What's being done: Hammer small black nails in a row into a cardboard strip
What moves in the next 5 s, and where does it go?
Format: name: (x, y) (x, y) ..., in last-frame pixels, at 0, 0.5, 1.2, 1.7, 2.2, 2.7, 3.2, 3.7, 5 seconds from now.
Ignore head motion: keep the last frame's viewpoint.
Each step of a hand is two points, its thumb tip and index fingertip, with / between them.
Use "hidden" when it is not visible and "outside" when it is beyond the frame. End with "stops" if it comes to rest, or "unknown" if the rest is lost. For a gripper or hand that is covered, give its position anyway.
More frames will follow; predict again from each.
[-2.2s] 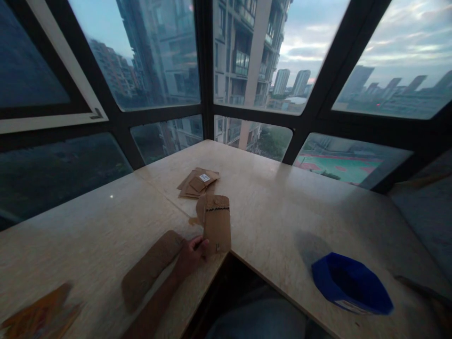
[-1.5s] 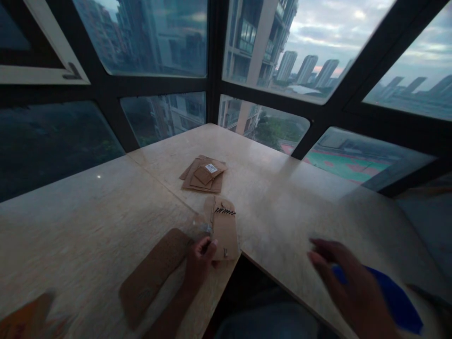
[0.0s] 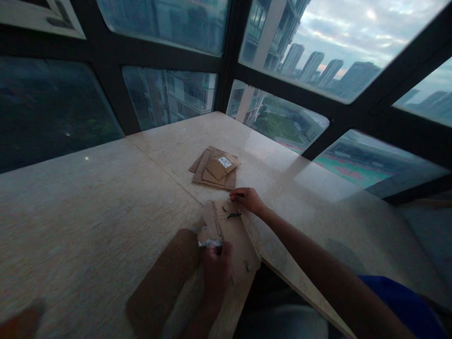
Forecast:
right hand: (232, 197)/(229, 198) (228, 215)/(228, 209) (232, 213)/(225, 221) (229, 219)/(223, 213) (229, 212)/(225, 217) (225, 218)/(223, 210) (228, 210)/(224, 219) (229, 205)/(225, 207) (230, 209)/(225, 216)

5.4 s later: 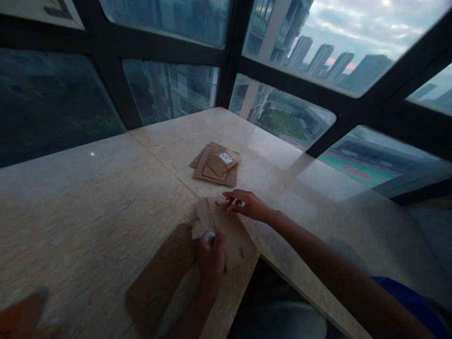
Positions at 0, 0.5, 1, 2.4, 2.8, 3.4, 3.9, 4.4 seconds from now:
perforated cardboard strip with plastic backing: (230, 234) (230, 232) (230, 230) (227, 230) (228, 230) (227, 231) (229, 228) (198, 224)
left hand: (220, 232)/(216, 247) (221, 230)/(217, 246) (218, 228)/(216, 243) (216, 229)/(211, 246) (218, 230)/(215, 246) (219, 229)/(214, 246) (219, 226)/(215, 240) (213, 234)/(207, 240)
right hand: (227, 207)/(222, 200) (231, 205)/(226, 212) (233, 197)/(229, 198) (237, 196)/(234, 195) (229, 201)/(230, 206) (234, 202)/(224, 200) (237, 189)/(232, 191) (237, 194)/(228, 192)

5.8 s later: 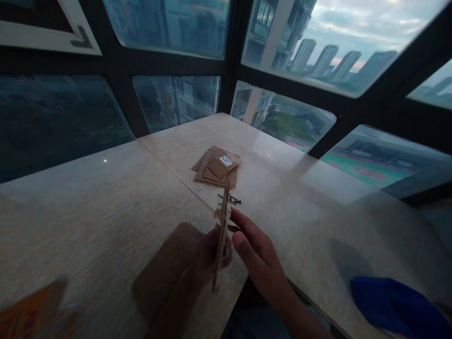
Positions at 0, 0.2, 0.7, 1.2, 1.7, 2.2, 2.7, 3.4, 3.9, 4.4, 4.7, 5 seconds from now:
perforated cardboard strip with plastic backing: (222, 235) (249, 234) (322, 281) outside (420, 322) (423, 324) (431, 327) (401, 307) stops
left hand: (220, 226)/(225, 241) (233, 231)/(234, 241) (301, 273)/(284, 281) outside/(404, 318) (419, 310)/(367, 267) (423, 316)/(356, 257) outside/(347, 263) (394, 304)/(332, 254) outside/(290, 285) (234, 218)/(226, 208) (225, 205)/(223, 202) (232, 205)/(228, 205)
right hand: (233, 234)/(227, 211) (257, 233)/(249, 234) (343, 268)/(323, 259) outside outside/(439, 304) (439, 319)/(425, 302) outside outside outside outside outside outside

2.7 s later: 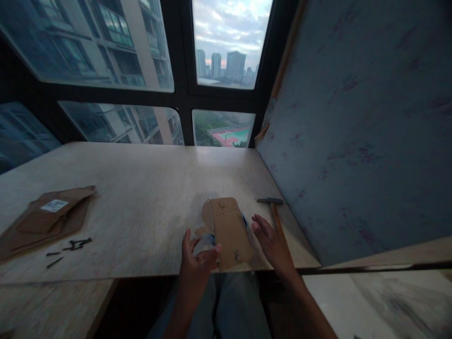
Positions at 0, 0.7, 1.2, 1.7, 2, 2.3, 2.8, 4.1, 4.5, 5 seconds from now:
small black nail: (54, 262) (54, 262) (54, 262) (54, 262) (48, 267) (55, 259) (176, 209) (231, 213) stops
left hand: (221, 245)/(188, 228) (205, 237)/(183, 228) (177, 299)/(161, 283) (38, 285)/(31, 280) (45, 271)/(47, 267) (49, 266)/(53, 266) (171, 204)/(175, 206) (229, 210)/(234, 208) (229, 211)/(233, 209) (229, 208)/(233, 205)
right hand: (253, 223)/(250, 215) (245, 247)/(245, 234) (235, 337)/(235, 311) (224, 317)/(222, 303) (223, 303)/(221, 304) (224, 300)/(220, 302) unknown

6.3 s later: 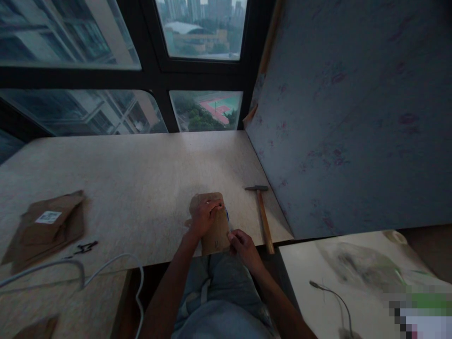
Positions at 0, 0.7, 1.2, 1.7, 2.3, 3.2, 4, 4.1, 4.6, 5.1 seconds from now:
wooden-handled hammer: (264, 218) (263, 216) (268, 214) (253, 219) (246, 220) (242, 222) (246, 221) (246, 223) (248, 227) (247, 232)
left hand: (218, 206)/(224, 201) (222, 207)/(223, 201) (222, 207)/(223, 201) (221, 207)/(220, 194) (222, 208)/(220, 195) (221, 208)/(220, 197) (220, 209)/(219, 197) (220, 210)/(219, 196) (205, 205)/(205, 193) (180, 204)/(189, 198)
right hand: (229, 233)/(230, 242) (258, 217)/(263, 211) (263, 217)/(260, 216) (248, 226)/(244, 228) (243, 227)/(247, 236) (240, 229)/(245, 236) (243, 228)/(247, 236) (242, 229)/(247, 237) (242, 234)/(245, 241) (237, 234)/(240, 239)

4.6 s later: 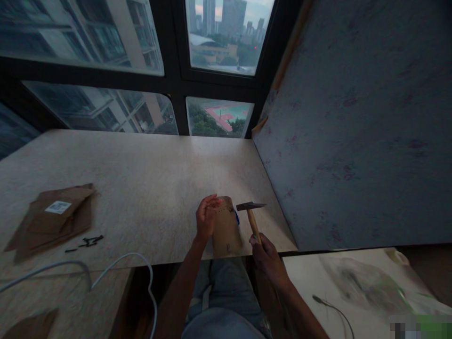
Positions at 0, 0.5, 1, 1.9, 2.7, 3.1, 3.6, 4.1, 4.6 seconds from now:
wooden-handled hammer: (256, 233) (254, 238) (254, 236) (257, 238) (259, 247) (264, 248) (275, 255) (275, 244) (268, 238)
small black nail: hidden hidden hidden hidden hidden (107, 236) (220, 208) (231, 207) (232, 207)
left hand: (216, 207)/(216, 196) (191, 204)/(200, 199) (190, 200)/(198, 195) (82, 264)/(92, 257) (89, 250)/(95, 248) (108, 236)/(107, 236) (222, 209)/(219, 205) (230, 207)/(231, 205) (231, 208)/(233, 206)
right hand: (251, 239)/(252, 246) (245, 239)/(246, 244) (244, 237)/(247, 241) (247, 243)/(250, 245) (246, 255)/(251, 253) (253, 254)/(256, 254) (265, 259)/(265, 260) (266, 249)/(265, 250) (260, 241)/(260, 243)

